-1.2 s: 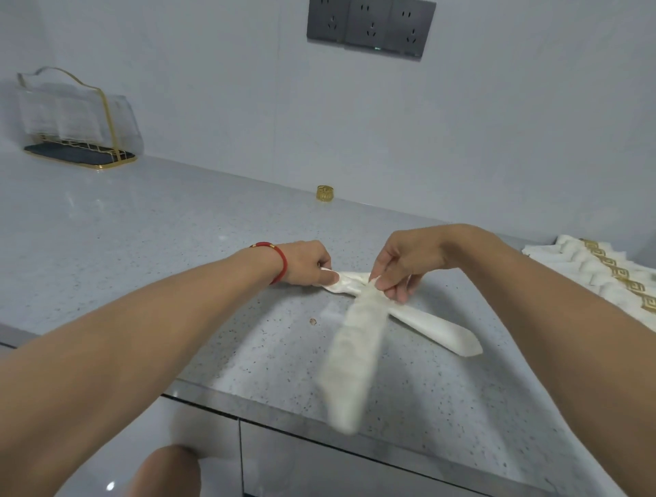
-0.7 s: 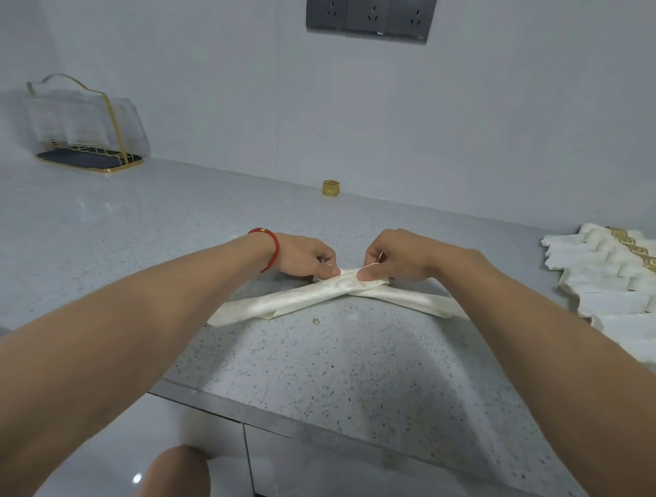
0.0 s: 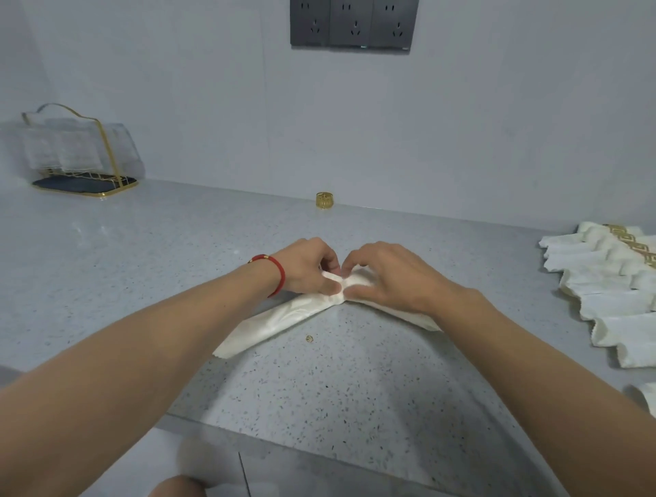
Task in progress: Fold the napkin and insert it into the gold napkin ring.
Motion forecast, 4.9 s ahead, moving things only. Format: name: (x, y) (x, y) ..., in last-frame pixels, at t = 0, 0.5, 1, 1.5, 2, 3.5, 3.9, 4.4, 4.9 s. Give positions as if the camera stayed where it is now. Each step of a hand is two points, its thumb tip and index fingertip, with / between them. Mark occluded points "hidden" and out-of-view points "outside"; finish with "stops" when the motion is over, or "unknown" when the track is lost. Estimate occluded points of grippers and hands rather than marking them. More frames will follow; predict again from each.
white cloth napkin: (341, 289) (345, 271) (324, 243) (322, 235) (329, 240) (376, 248) (377, 237) (384, 241) (391, 250)
gold napkin ring: (324, 200) (324, 200) (324, 200) (325, 202) (441, 227) (395, 253) (397, 238) (404, 245) (411, 255)
left hand: (340, 285)/(337, 278) (341, 272)/(336, 265) (315, 240)/(313, 239) (302, 241)/(308, 232) (306, 253)/(313, 243) (361, 258)/(352, 258) (361, 249)/(352, 248) (367, 245)/(360, 251) (371, 257)/(371, 253)
right hand: (345, 291)/(343, 276) (346, 266)/(342, 263) (324, 233)/(317, 237) (327, 205)/(332, 204) (438, 233)/(437, 250) (387, 272)/(401, 246) (395, 243)/(408, 248) (407, 245)/(403, 246) (410, 257)/(409, 260)

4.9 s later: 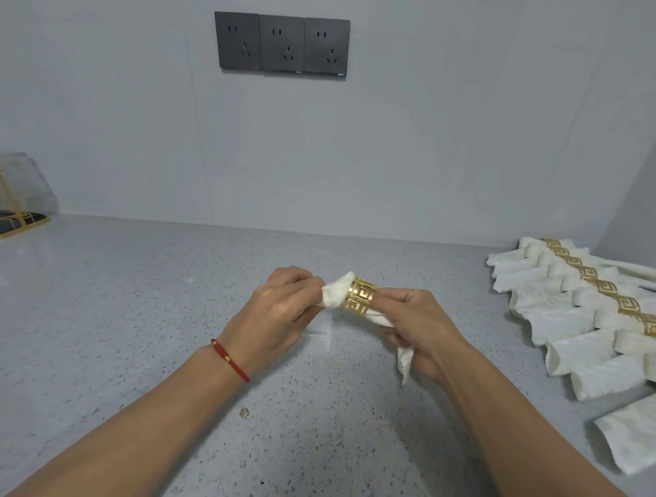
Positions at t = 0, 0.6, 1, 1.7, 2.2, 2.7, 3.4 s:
white cloth napkin: (337, 291) (320, 309) (303, 323) (309, 310) (316, 319) (321, 328) outside
gold napkin ring: (359, 296) (342, 307) (320, 304) (325, 300) (331, 316) (338, 326) outside
left hand: (316, 300)/(315, 296) (343, 320)/(338, 268) (321, 297)/(327, 291) (309, 290)/(309, 288) (314, 319)/(313, 291) (319, 324)/(317, 302) outside
right hand: (358, 297)/(358, 299) (334, 305)/(339, 307) (328, 300)/(329, 305) (352, 291)/(351, 283) (350, 298)/(357, 292) (342, 315)/(346, 311) outside

